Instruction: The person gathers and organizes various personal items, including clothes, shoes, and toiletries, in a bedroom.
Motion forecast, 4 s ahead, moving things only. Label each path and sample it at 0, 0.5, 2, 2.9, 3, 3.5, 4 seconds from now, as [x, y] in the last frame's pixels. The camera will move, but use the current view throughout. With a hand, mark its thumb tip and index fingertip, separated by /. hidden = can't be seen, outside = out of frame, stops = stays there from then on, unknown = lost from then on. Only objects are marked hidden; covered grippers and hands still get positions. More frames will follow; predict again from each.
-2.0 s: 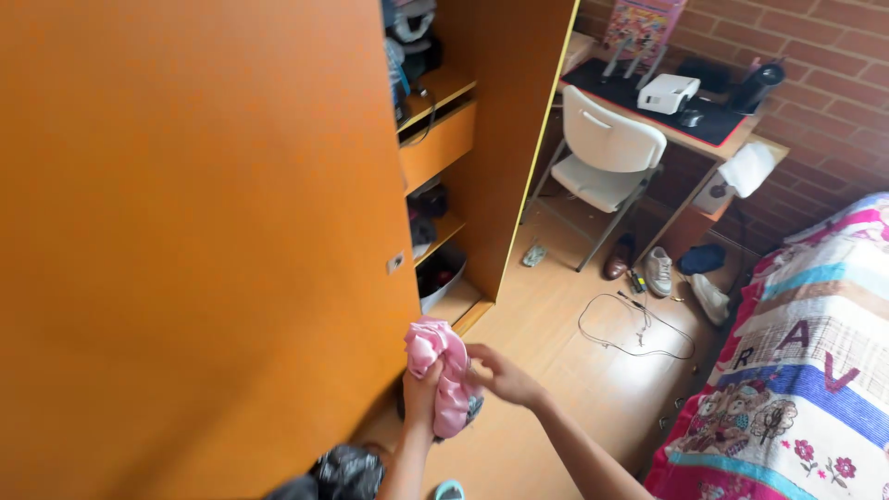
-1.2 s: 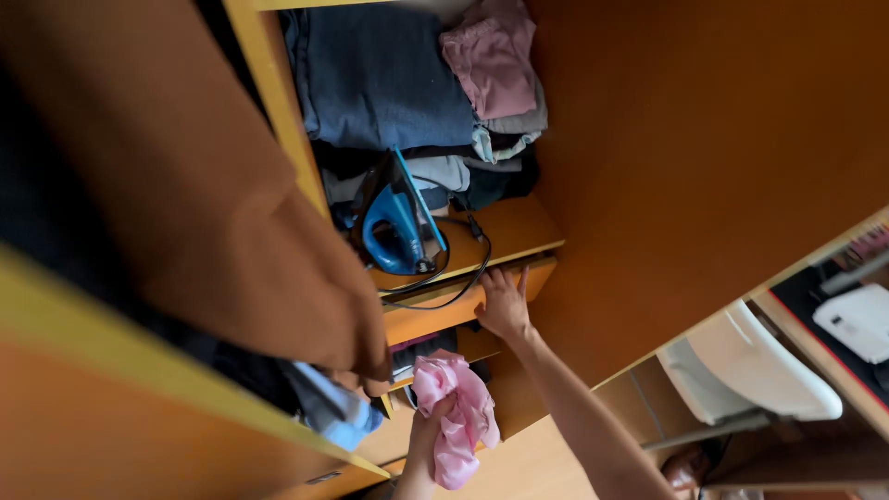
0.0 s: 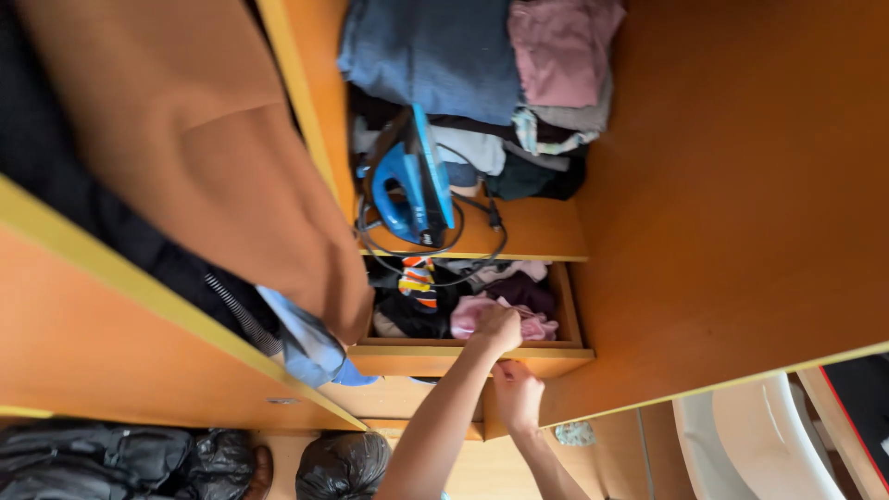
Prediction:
pink satin cloth: [486, 317] [506, 265] hidden hidden hidden hidden hidden
wooden wardrobe drawer: [469, 361] [481, 295] hidden hidden hidden hidden hidden
left hand: [514, 330]/[509, 322] [357, 443]/[363, 425] outside outside outside outside outside
right hand: [496, 364]/[498, 365] [497, 291]/[496, 289] outside outside outside outside outside

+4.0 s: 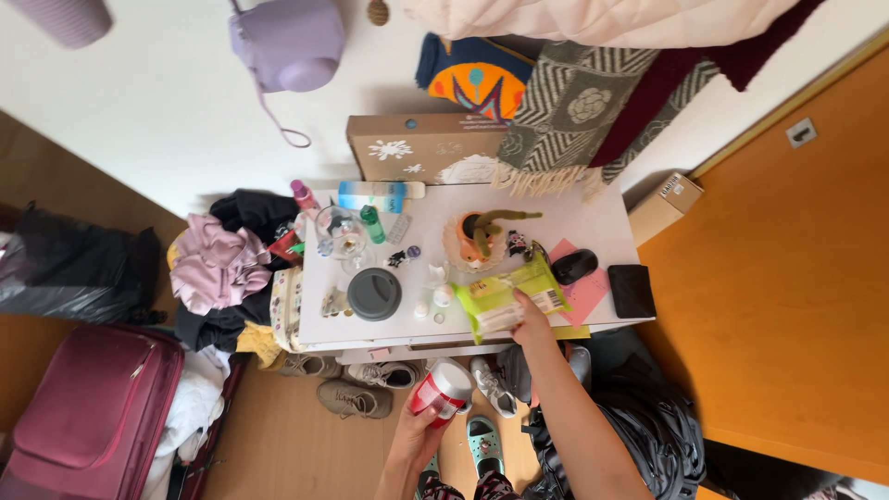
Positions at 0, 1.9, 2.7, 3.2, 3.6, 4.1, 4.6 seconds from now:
lime green wet wipes pack: [510, 299] [417, 387] [385, 382] [346, 410] [373, 412] [353, 442] [258, 458]
red and white deodorant: [442, 392] [316, 334] [312, 328] hidden hidden hidden hidden
white and pale green bottle: [442, 299] [442, 299] [442, 299] [442, 299] [442, 299] [424, 297] [378, 385]
left hand: [433, 407]/[436, 376] [327, 349]/[308, 339] [323, 360]/[308, 364] [294, 418]/[319, 390] [367, 412]/[361, 392] [344, 442]/[339, 426] [245, 460]/[250, 445]
right hand: [514, 289]/[514, 294] [429, 398]/[437, 382] [388, 379]/[398, 358] [352, 401]/[358, 382] [396, 379]/[402, 380] [419, 307]/[426, 283] [371, 392]/[383, 370]

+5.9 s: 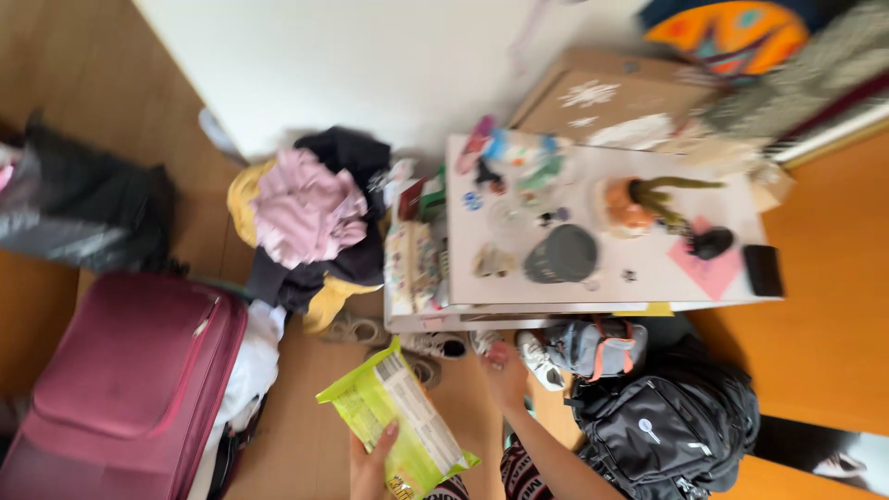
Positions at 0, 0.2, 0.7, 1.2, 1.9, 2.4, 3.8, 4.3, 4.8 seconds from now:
lime green wet wipes pack: [399, 424] [419, 406] [459, 397] [480, 411] [494, 399] [491, 419] hidden hidden [429, 408]
crumpled white tissue: [613, 240] [613, 240] [613, 240] [672, 265] hidden hidden hidden hidden hidden
left hand: [394, 424]/[378, 404] [414, 410]/[400, 391] [463, 402]/[440, 376] [482, 421]/[455, 400] [493, 407]/[471, 390] [489, 428]/[470, 409] unknown
right hand: [485, 354]/[495, 344] [554, 359]/[562, 346] [588, 265]/[589, 245] [648, 266]/[659, 258] [684, 272]/[674, 294] [593, 293]/[600, 261] [488, 300]/[502, 299] [523, 326]/[521, 335] [632, 295]/[624, 322]

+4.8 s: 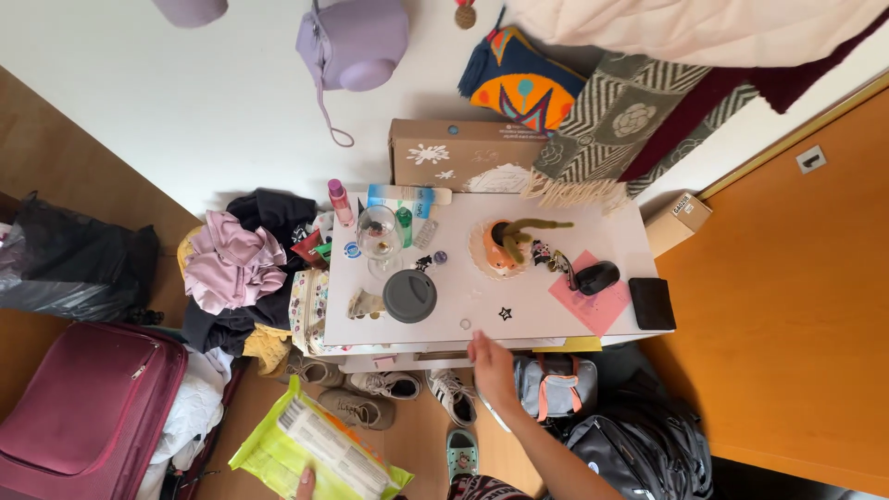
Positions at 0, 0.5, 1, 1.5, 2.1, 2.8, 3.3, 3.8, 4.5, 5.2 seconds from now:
lime green wet wipes pack: [320, 447] [358, 427] [389, 405] [482, 377] [478, 395] outside outside hidden hidden hidden
crumpled white tissue: hidden hidden hidden [484, 386] [473, 412] outside outside hidden hidden hidden
black computer mouse: [596, 278] [596, 278] [596, 278] [592, 278] [610, 275] outside outside hidden hidden hidden
left hand: [302, 496]/[286, 470] [371, 436]/[347, 420] [399, 421]/[385, 408] [479, 367]/[463, 357] [468, 391]/[455, 375] outside outside unknown
right hand: [477, 333]/[477, 359] [406, 439]/[391, 397] [428, 452]/[426, 431] [607, 289]/[616, 260] [617, 290]/[623, 260] outside outside unknown

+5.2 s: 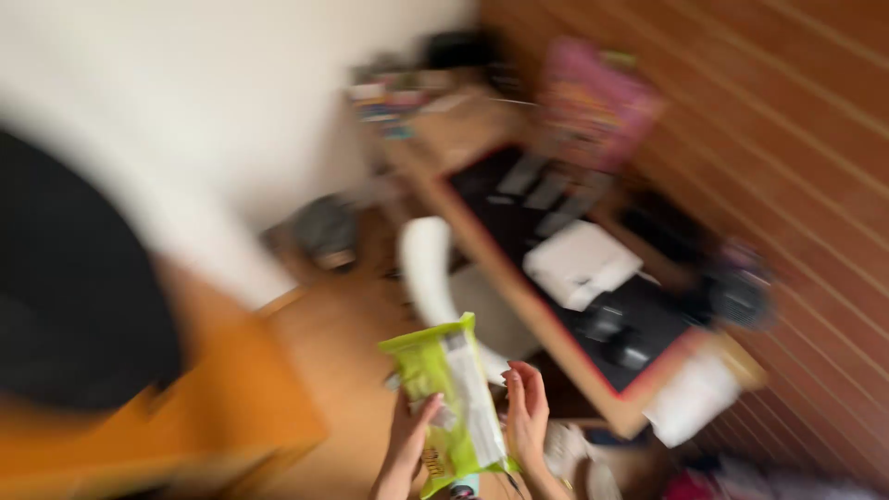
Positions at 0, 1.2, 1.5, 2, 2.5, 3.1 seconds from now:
lime green wet wipes pack: [449, 403] outside hidden hidden outside hidden
crumpled white tissue: [442, 414] outside hidden hidden outside hidden
right hand: [514, 374]/[513, 365] outside outside unknown

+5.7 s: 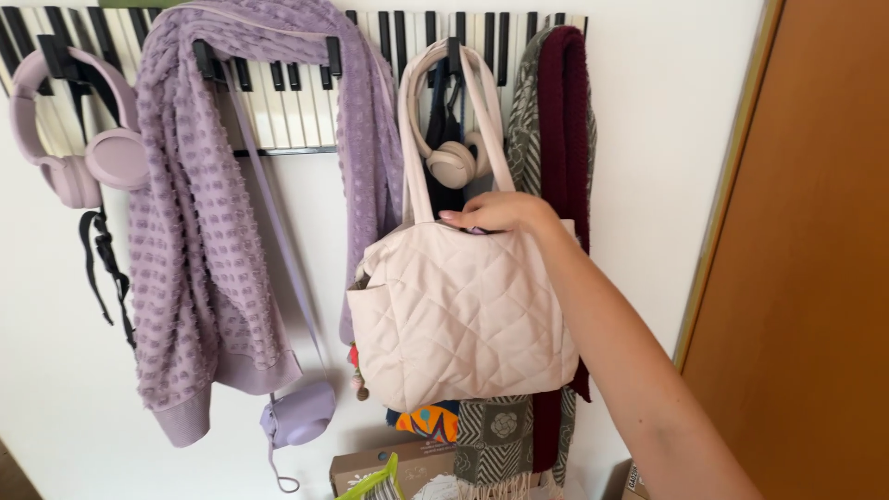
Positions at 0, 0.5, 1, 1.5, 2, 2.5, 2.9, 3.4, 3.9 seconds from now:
pale pink quilted tote bag: [465, 312] [461, 311] [484, 311] [484, 311] [484, 311] [484, 311] [484, 311] [484, 311] hidden
right hand: [442, 220]/[464, 229] [438, 208]/[454, 234] [469, 231]/[474, 219] outside outside outside outside outside outside

